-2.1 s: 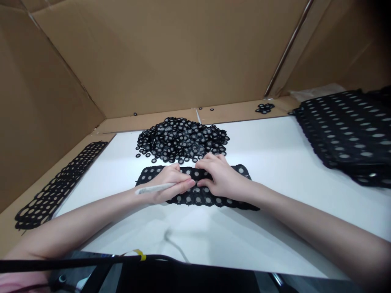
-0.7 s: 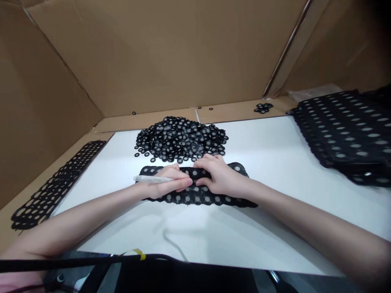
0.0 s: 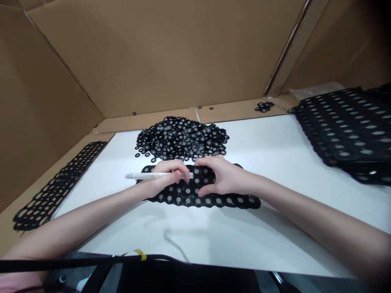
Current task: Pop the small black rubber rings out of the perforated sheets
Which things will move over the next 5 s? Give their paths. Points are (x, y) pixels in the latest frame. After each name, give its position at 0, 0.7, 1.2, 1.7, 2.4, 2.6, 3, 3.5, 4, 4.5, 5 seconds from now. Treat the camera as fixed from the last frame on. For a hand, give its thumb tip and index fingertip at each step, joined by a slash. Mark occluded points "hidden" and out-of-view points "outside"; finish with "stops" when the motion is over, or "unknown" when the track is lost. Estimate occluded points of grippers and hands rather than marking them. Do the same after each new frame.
white craft knife: (158, 176) (158, 198) (158, 198) (159, 201) (157, 197) (157, 197) (158, 195) (158, 195) (158, 198) (159, 199) (157, 201)
left hand: (184, 173)/(187, 180) (186, 195)/(185, 201) (191, 194)/(188, 198) (198, 198)/(181, 204) (194, 198)/(176, 204) (194, 197)/(176, 202) (194, 198)/(176, 204) (194, 197)/(176, 203) (194, 201)/(175, 205) (195, 203)/(176, 208) (194, 200)/(179, 208)
right hand: (196, 193)/(196, 175) (200, 193)/(202, 180) (201, 192)/(204, 181) (202, 192)/(206, 181) (202, 194)/(201, 183) (202, 194)/(200, 183) (203, 194)/(201, 182) (203, 194)/(201, 183) (203, 193)/(201, 182) (203, 194)/(202, 182) (201, 208)/(200, 183)

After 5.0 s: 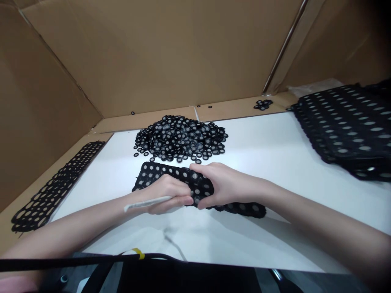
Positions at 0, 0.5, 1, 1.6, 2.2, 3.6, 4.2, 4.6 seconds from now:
white craft knife: (155, 201) (148, 199) (155, 205) (156, 207) (157, 215) (147, 174) (158, 184) (157, 183)
left hand: (192, 199)/(177, 207) (189, 197)/(174, 207) (194, 206)/(178, 215) (196, 211)/(175, 216) (197, 217)/(177, 218) (180, 168)/(169, 184) (189, 178)/(178, 186) (188, 178)/(177, 186)
right hand: (199, 207)/(198, 182) (201, 205)/(197, 183) (204, 203)/(199, 185) (204, 207)/(200, 187) (203, 207)/(201, 186) (195, 175)/(198, 175) stops

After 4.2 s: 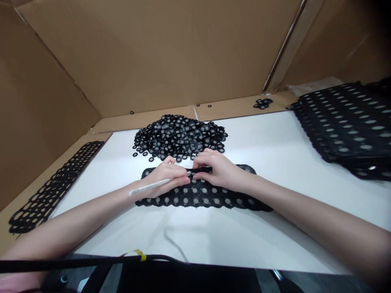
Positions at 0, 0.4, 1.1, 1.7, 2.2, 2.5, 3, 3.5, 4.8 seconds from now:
white craft knife: (158, 184) (156, 183) (158, 189) (161, 189) (161, 186) (150, 182) (156, 197) (159, 192) (153, 210)
left hand: (188, 178)/(178, 186) (188, 178)/(177, 186) (191, 181)/(175, 186) (194, 181)/(176, 187) (191, 179)/(175, 186) (183, 175)/(170, 187) (190, 190)/(176, 196) (192, 187)/(173, 194) (191, 206)/(180, 208)
right hand: (193, 175)/(198, 175) (193, 175)/(200, 176) (196, 175)/(202, 177) (195, 175)/(202, 176) (194, 176)/(199, 175) (193, 184)/(195, 173) (196, 182)/(199, 177) (197, 182)/(200, 179) (200, 196)/(201, 182)

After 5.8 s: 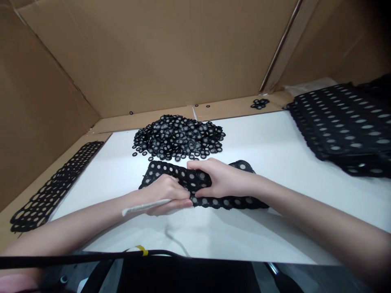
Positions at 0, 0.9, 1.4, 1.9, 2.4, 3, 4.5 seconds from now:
white craft knife: (155, 203) (149, 213) (152, 217) (154, 211) (151, 222) (144, 180) (154, 171)
left hand: (192, 203)/(174, 207) (191, 211)/(178, 218) (194, 210)/(174, 217) (194, 212)/(173, 218) (193, 222)/(172, 221) (178, 177)/(164, 190) (181, 167)/(168, 178)
right hand: (198, 195)/(198, 180) (199, 204)/(190, 181) (202, 206)/(196, 188) (202, 207)/(194, 191) (202, 205)/(191, 190) (193, 177)/(192, 174) (190, 165)/(193, 171)

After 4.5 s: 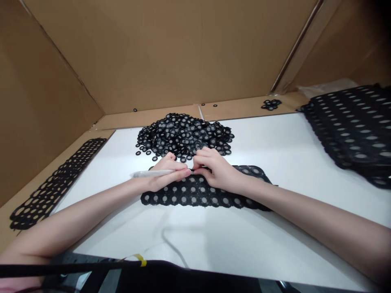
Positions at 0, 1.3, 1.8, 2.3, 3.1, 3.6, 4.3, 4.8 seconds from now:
white craft knife: (159, 173) (160, 185) (160, 182) (158, 173) (154, 176) (156, 180) (157, 187) (155, 183)
left hand: (188, 170)/(173, 180) (192, 177)/(174, 184) (193, 178)/(174, 184) (189, 172)/(174, 185) (181, 170)/(187, 177) (188, 179)/(183, 186) (195, 185)/(173, 191) (191, 184)/(173, 192)
right hand: (197, 167)/(200, 174) (199, 169)/(201, 173) (198, 169)/(200, 173) (197, 169)/(197, 173) (192, 180)/(193, 171) (193, 181)/(199, 175) stops

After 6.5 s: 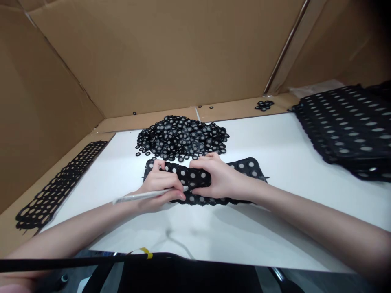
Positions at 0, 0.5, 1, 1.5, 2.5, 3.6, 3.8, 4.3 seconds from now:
white craft knife: (150, 195) (150, 199) (153, 211) (152, 202) (152, 205) (148, 219) (148, 217) (150, 228)
black perforated rubber sheet: (200, 182) (202, 182) (202, 183) (202, 183) (202, 183) (202, 189) stops
left hand: (186, 193)/(178, 197) (186, 201)/(181, 200) (191, 200)/(174, 203) (187, 197)/(173, 204) (188, 200)/(171, 206) (188, 215)/(174, 219) (190, 215)/(173, 222) (190, 218)/(172, 222)
right hand: (195, 191)/(195, 179) (196, 190)/(198, 182) (197, 190)/(202, 182) (196, 190)/(202, 181) (197, 191)/(197, 181) (197, 205)/(193, 186) (199, 210)/(191, 192) (198, 208)/(188, 192)

